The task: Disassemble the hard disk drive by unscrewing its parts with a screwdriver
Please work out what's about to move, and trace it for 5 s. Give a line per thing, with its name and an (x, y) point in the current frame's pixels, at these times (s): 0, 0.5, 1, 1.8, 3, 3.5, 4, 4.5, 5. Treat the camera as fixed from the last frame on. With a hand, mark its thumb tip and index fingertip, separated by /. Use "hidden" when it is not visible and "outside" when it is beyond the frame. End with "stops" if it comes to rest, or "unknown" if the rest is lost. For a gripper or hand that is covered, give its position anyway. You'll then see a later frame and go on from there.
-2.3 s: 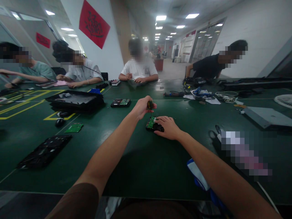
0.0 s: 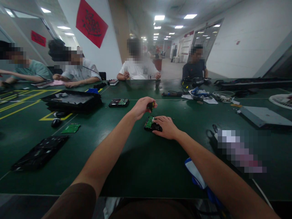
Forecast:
left hand: (154, 100)/(156, 102) (156, 101)/(158, 100) (150, 98)/(154, 99) (155, 99)/(152, 98) (150, 99)/(153, 103) (149, 99)/(152, 103) (147, 99)/(150, 102) (147, 98)/(150, 103) (150, 99)/(154, 104)

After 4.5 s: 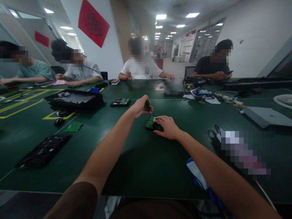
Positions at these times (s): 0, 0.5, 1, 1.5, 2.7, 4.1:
left hand: (149, 98)/(151, 102) (152, 99)/(155, 104) (153, 95)/(153, 105) (155, 97)/(154, 104) (152, 99)/(154, 99) (150, 98)/(152, 100)

